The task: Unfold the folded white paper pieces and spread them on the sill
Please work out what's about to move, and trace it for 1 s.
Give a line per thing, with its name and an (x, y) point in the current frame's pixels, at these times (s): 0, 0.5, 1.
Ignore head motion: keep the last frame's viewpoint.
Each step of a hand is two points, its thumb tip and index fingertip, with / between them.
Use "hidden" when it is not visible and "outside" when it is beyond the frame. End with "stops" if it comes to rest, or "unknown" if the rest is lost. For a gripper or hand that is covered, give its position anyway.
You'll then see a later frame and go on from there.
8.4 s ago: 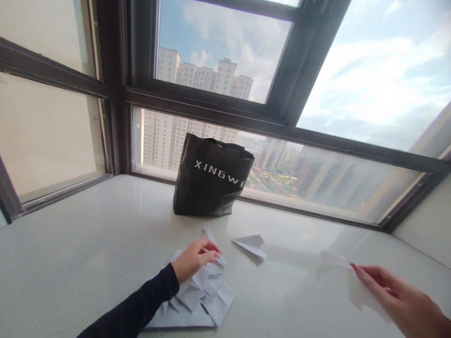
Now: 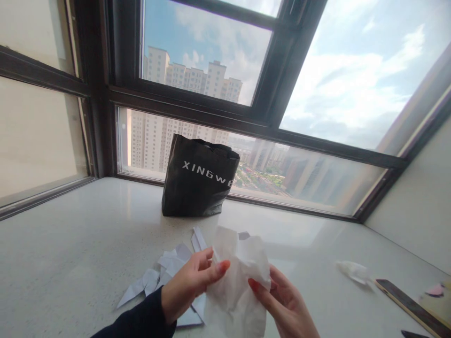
large creased white paper sheet: (237, 282) (310, 272) hidden
left hand: (224, 258)/(240, 252) (205, 258)/(211, 260) (182, 240)/(189, 237)
right hand: (255, 282)/(243, 267) (335, 283)/(321, 275) unknown

